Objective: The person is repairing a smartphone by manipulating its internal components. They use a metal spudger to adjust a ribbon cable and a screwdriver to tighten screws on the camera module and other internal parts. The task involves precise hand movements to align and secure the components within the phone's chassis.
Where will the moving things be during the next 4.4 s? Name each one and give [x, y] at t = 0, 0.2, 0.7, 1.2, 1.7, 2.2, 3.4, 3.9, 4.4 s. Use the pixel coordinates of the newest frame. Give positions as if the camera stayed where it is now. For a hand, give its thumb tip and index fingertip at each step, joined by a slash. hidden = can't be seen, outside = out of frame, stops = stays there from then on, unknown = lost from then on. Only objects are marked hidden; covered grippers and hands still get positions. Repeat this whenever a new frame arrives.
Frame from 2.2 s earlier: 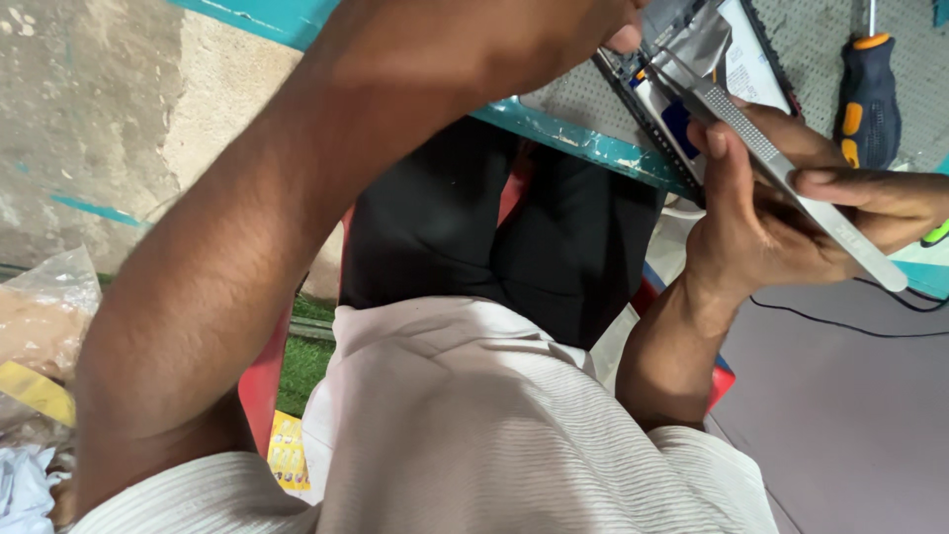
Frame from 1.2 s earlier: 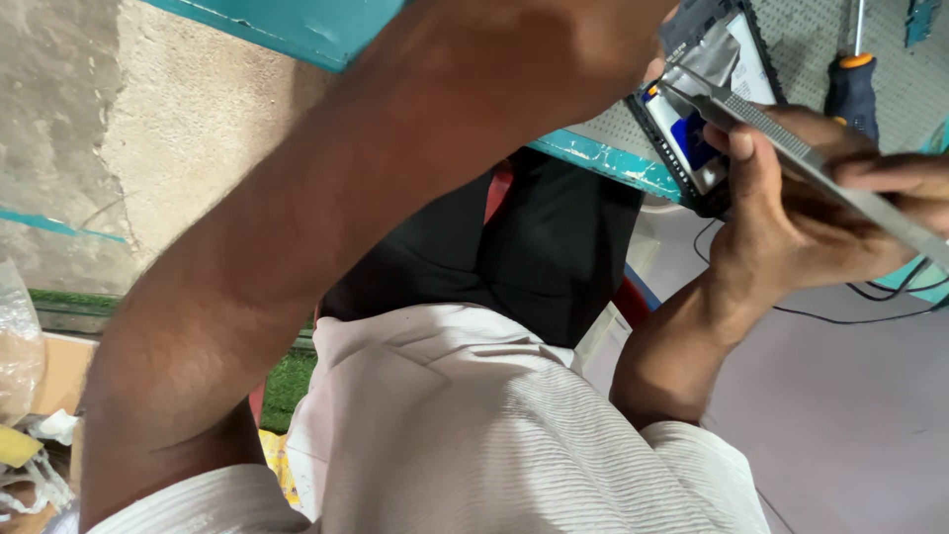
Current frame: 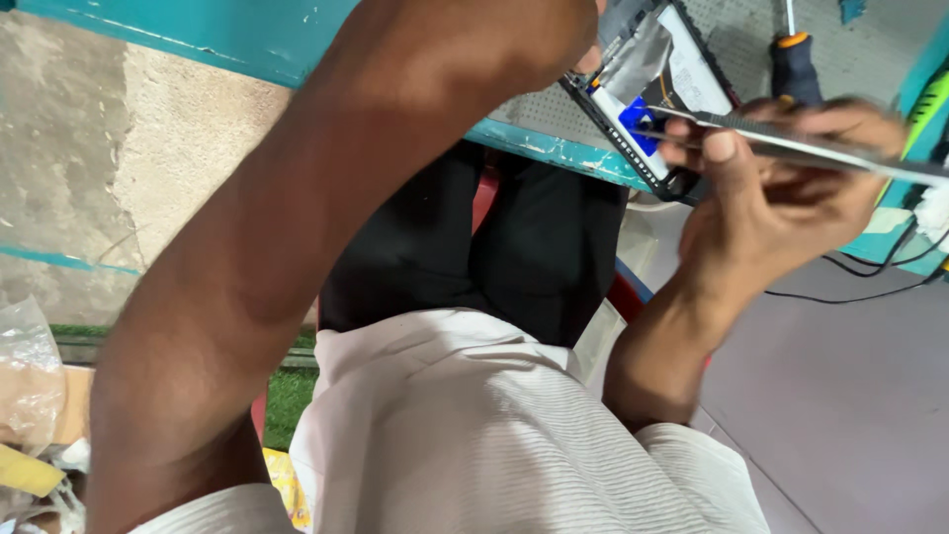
opened smartphone: [657, 72] [664, 65] [682, 49] [661, 53] [672, 43] [675, 46] [709, 55] [717, 71] [720, 72]
metal tweezers: [801, 145] [786, 170] [746, 117] [699, 201] [700, 195] [697, 197] [713, 212] [708, 221] [741, 231]
right hand: [738, 115]/[813, 120] [717, 132]/[784, 148] [721, 111]/[799, 101] [669, 151]/[725, 179] [669, 142]/[724, 168] [665, 141]/[717, 169] [695, 138]/[737, 169] [706, 146]/[732, 173] [707, 149]/[748, 161]

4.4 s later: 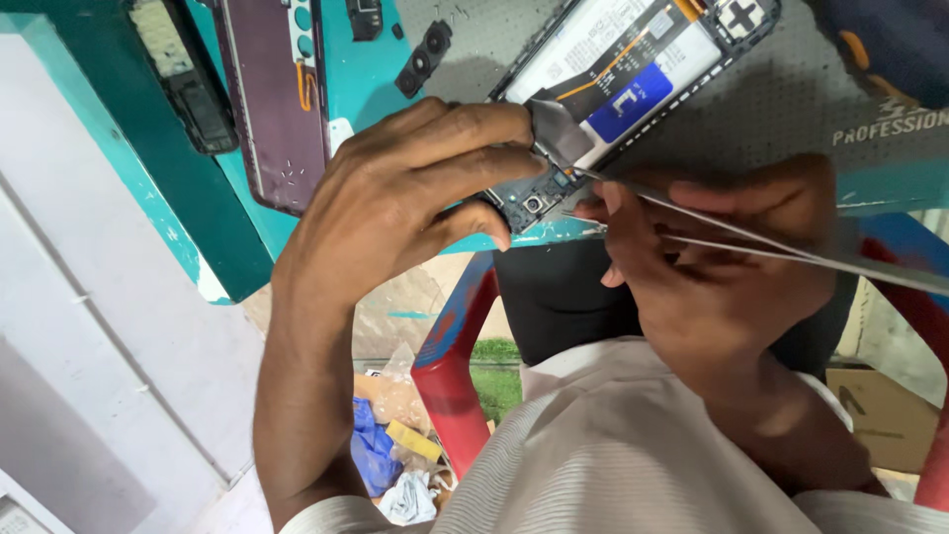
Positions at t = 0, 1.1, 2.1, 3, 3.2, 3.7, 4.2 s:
opened smartphone: [601, 96] [545, 113] [574, 97] [484, 126] [482, 128] [492, 206] [506, 209]
metal tweezers: [764, 243] [615, 84] [770, 45] outside outside outside hidden
left hand: [519, 234]/[529, 162] [508, 233]/[531, 167] [525, 229]/[520, 172] [423, 155]/[387, 114] [422, 150]/[367, 104] [461, 192]/[390, 108] [476, 196]/[423, 114]
right hand: [614, 186]/[698, 167] [556, 143]/[600, 107] [625, 117]/[670, 76] [500, 198]/[398, 30] [503, 191]/outside [510, 183]/[486, 35] [567, 169]/[507, 83]

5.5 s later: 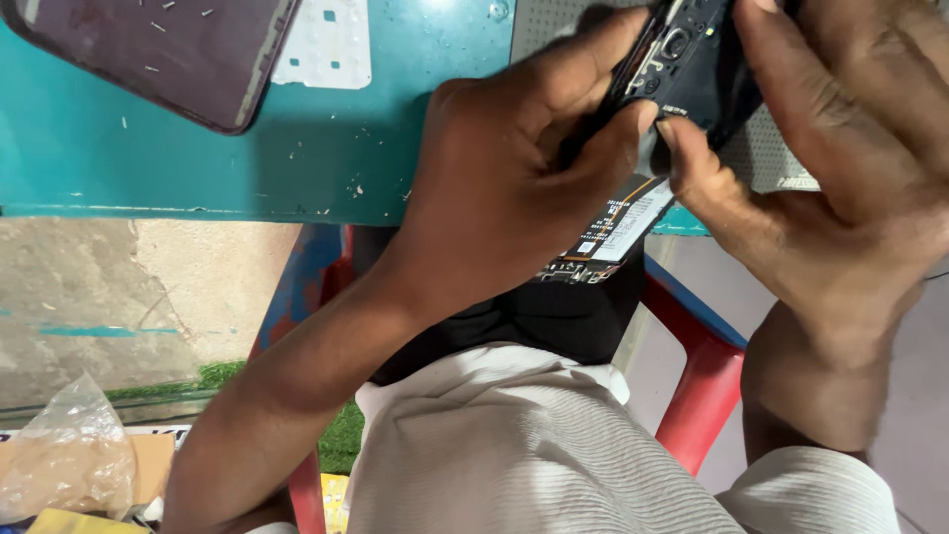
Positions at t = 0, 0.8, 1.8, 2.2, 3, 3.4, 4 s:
opened smartphone: [652, 141] [647, 143] [679, 93] [668, 75] [646, 79] stops
metal tweezers: hidden hidden hidden [847, 238] [719, 211] [704, 208] [687, 217]
left hand: [632, 115]/[630, 7] [625, 112]/[627, 8] [616, 89]/[611, 8] [619, 71]/outside [601, 57]/outside [599, 59]/outside [602, 61]/outside
right hand: [708, 148]/[773, 43] [754, 139]/[759, 86] outside [814, 217]/[864, 215] [646, 151]/[702, 136] [639, 140]/[686, 135] [633, 125]/[681, 136]

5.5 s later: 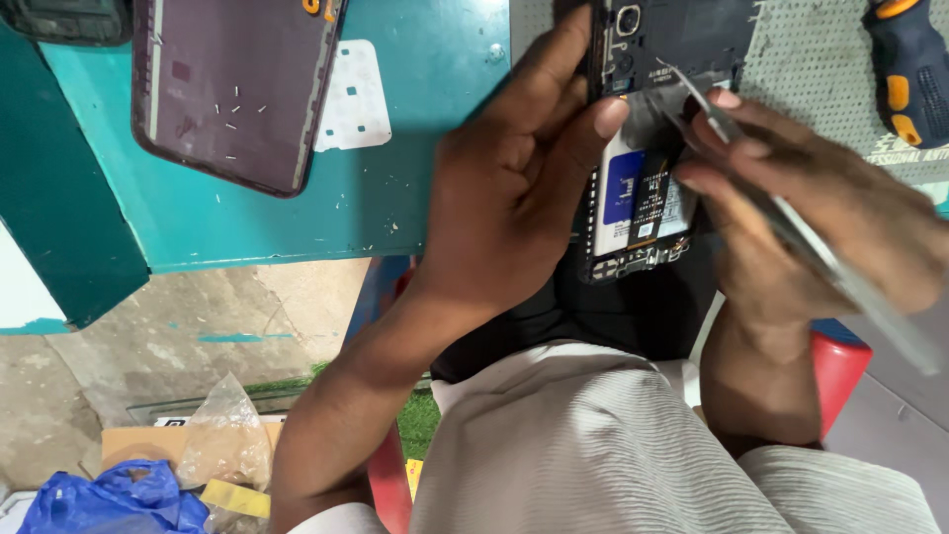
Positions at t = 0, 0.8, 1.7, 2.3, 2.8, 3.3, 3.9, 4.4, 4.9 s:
opened smartphone: [664, 119] [670, 120] [691, 119] [685, 138] [687, 112] [686, 106] [670, 127] [669, 115] [663, 50]
metal tweezers: [801, 230] [816, 167] [847, 99] [844, 124] outside outside outside stops
left hand: [610, 115]/[587, 11] [615, 109]/[600, 11] [635, 91]/[630, 3] [638, 101]/[641, 31] [625, 91]/[630, 11] [625, 90]/[632, 10] [642, 104]/[622, 25] [625, 103]/[597, 44] [524, 111]/[504, 48]
right hand: [716, 208]/[735, 150] [727, 142]/[792, 116] [769, 97]/[780, 87] [776, 107]/[763, 123] outside/[921, 89] outside [798, 112]/outside [723, 36]/outside [665, 188]/[762, 51]

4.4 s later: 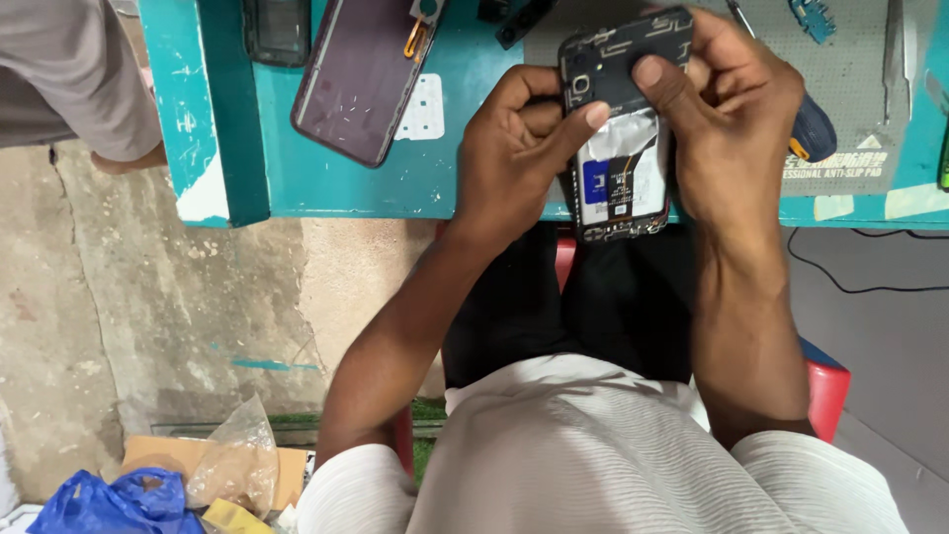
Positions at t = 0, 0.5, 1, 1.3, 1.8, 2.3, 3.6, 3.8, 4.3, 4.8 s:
opened smartphone: [623, 126] [618, 96] [631, 107] [629, 104] [628, 98] [622, 103] [635, 125] stops
black and orange screwdriver: [808, 126] [808, 126] [808, 126] [808, 126] [808, 126] [808, 126] [925, 150] [854, 187] [717, 283] [698, 298]
small black camera lens cover: [523, 21] [523, 21] [533, 14] [541, 59] [555, 131] hidden hidden [475, 93] stops
left hand: [595, 112]/[580, 88] [538, 117]/[527, 96] [531, 44]/[529, 17] [521, 36]/[513, 19] [543, 117]/[555, 106] [509, 81]/[503, 82] [526, 72]/[524, 76] [552, 188]/[552, 182] [546, 240]/[536, 229] [550, 248]/[534, 233]
right hand: [636, 67]/[656, 11] [630, 186]/[667, 87] [661, 183]/[686, 72] [659, 178]/[702, 57] [676, 159]/[687, 52] [672, 157]/[717, 73] [895, 153]/[942, 128] [849, 210]/[915, 159] [664, 246]/[873, 272] [646, 276]/[814, 314]

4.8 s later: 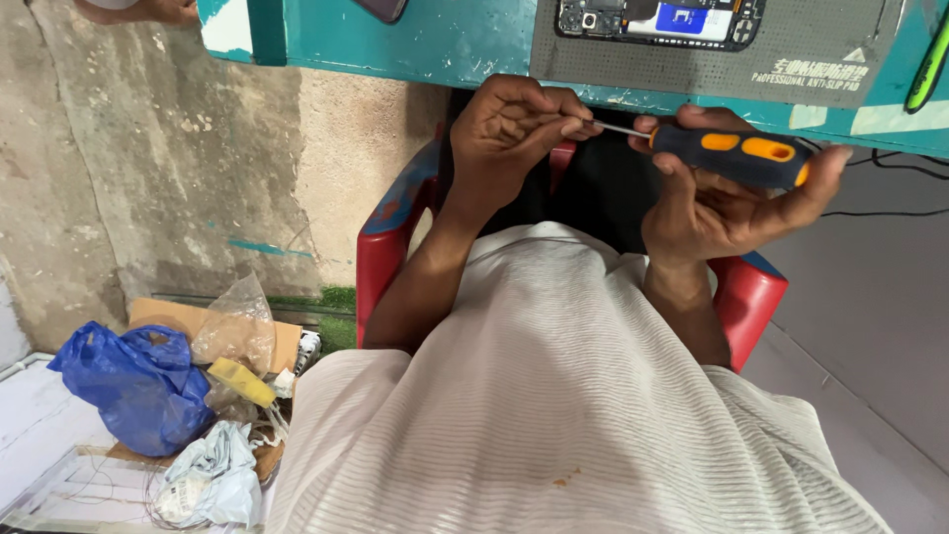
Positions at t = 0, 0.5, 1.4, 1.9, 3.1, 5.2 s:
opened smartphone: [660, 15] outside outside outside outside outside
black and orange screwdriver: [724, 151] outside outside outside outside hidden
left hand: [564, 123]/[551, 101] [574, 37]/[572, 29] outside outside [493, 3]/outside [493, 2]/outside
right hand: [663, 150]/[838, 168] [647, 9]/outside outside outside outside unknown

